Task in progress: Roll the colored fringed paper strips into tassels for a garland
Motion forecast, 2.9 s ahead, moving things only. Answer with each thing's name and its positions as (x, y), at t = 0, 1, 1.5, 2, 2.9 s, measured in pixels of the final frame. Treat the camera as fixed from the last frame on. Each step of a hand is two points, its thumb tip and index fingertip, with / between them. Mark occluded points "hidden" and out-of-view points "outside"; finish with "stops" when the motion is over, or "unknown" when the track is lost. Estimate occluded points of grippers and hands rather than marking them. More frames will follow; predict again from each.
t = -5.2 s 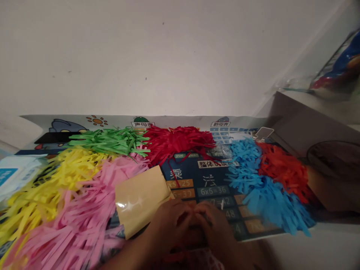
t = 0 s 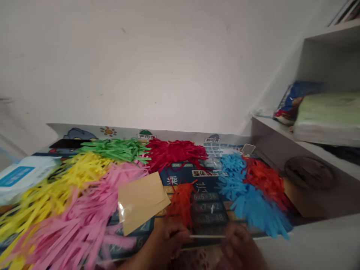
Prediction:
orange paper tassel: (181, 203) (181, 203) (181, 203) (179, 211) (195, 217)
white string: (207, 237) (228, 230) (236, 228) (220, 202) hidden
left hand: (193, 230)/(189, 251) (215, 234)/(209, 246) unknown

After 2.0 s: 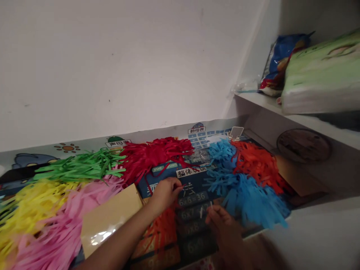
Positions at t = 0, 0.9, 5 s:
orange paper tassel: (163, 227) (176, 237) hidden
left hand: (180, 188)/(181, 189) (183, 211)/(185, 213) unknown
right hand: (206, 206)/(206, 213) (189, 208)/(185, 212) (232, 167)/(234, 167)

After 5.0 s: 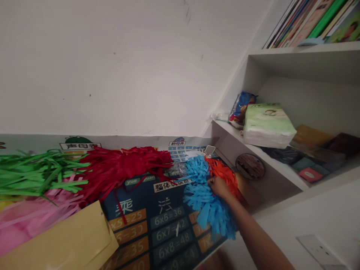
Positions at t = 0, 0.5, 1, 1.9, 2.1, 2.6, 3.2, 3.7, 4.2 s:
blue fringed paper strip: hidden (206, 174) (197, 159) (131, 246) (147, 238) (143, 242) (170, 261) (142, 260) (151, 243)
right hand: (206, 183)/(208, 183) (210, 171)/(212, 172) (195, 134)/(194, 135) (153, 242)/(148, 245) (153, 254)/(148, 259) outside (197, 236)/(198, 213) (164, 258)/(151, 260) (165, 238)/(164, 246)

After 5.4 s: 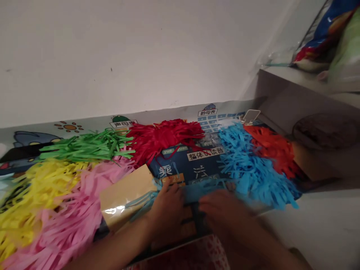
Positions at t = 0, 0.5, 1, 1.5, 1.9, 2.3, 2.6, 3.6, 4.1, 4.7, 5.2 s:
blue fringed paper strip: (192, 193) (186, 191) (187, 189) (186, 190) (187, 188) (183, 187) (186, 188) stops
left hand: (185, 209)/(182, 201) (180, 199)/(182, 194) (175, 192)/(177, 194) (176, 188)/(175, 191) (180, 196)/(180, 197) (179, 192)/(178, 193) (173, 188)/(175, 190) (182, 190)/(183, 189) (178, 189)/(183, 188) (175, 186)/(178, 188) (181, 190)/(184, 192)
right hand: (207, 208)/(199, 204) (201, 200)/(192, 192) (197, 188)/(198, 192) (196, 185)/(201, 189) (195, 194)/(194, 195) (191, 190)/(191, 189) (199, 185)/(201, 187) (192, 186)/(194, 186) (190, 188)/(188, 182) (195, 186)/(197, 186) (192, 190)/(194, 192)

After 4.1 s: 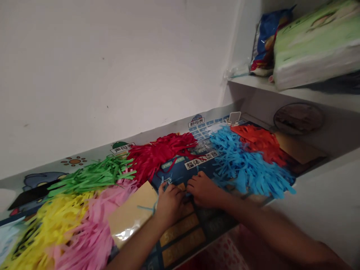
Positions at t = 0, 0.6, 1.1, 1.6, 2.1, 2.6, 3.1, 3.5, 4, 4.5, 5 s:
blue fringed paper strip: (187, 195) (189, 196) (190, 195) (194, 215) (186, 233) (182, 224) (171, 228) (173, 246) (175, 257) (183, 236) (183, 224)
left hand: (182, 199)/(186, 197) (178, 197)/(181, 198) (185, 201)/(188, 202) (189, 215)/(193, 216) (178, 222)/(184, 220) (173, 215)/(178, 211) (168, 206)/(173, 216) (168, 215)/(173, 214) (175, 222)/(179, 226) (179, 225)/(182, 227) (179, 223)/(181, 221)
right hand: (192, 196)/(189, 191) (197, 193)/(200, 193) (195, 198)/(197, 200) (191, 210)/(193, 211) (184, 220)/(189, 220) (183, 197)/(182, 198) (203, 152)/(206, 150) (185, 195)/(183, 200) (182, 221)/(181, 222) (186, 222)/(182, 226) (187, 220)/(186, 219)

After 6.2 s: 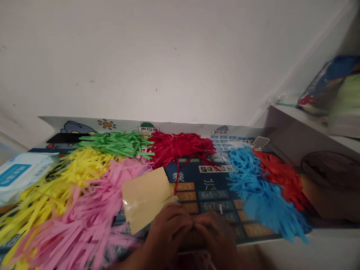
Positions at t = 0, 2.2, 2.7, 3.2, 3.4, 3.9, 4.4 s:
blue fringed paper strip: hidden (171, 260) (173, 242) (180, 249) (183, 251) (192, 261) (186, 248)
white string: hidden hidden (246, 263) (291, 269) outside (206, 228) (191, 216)
left hand: (189, 223)/(192, 226) outside outside unknown
right hand: (198, 223)/(195, 227) outside (329, 260)/(333, 251) outside outside (215, 223)/(209, 226) (196, 221)/(194, 224)

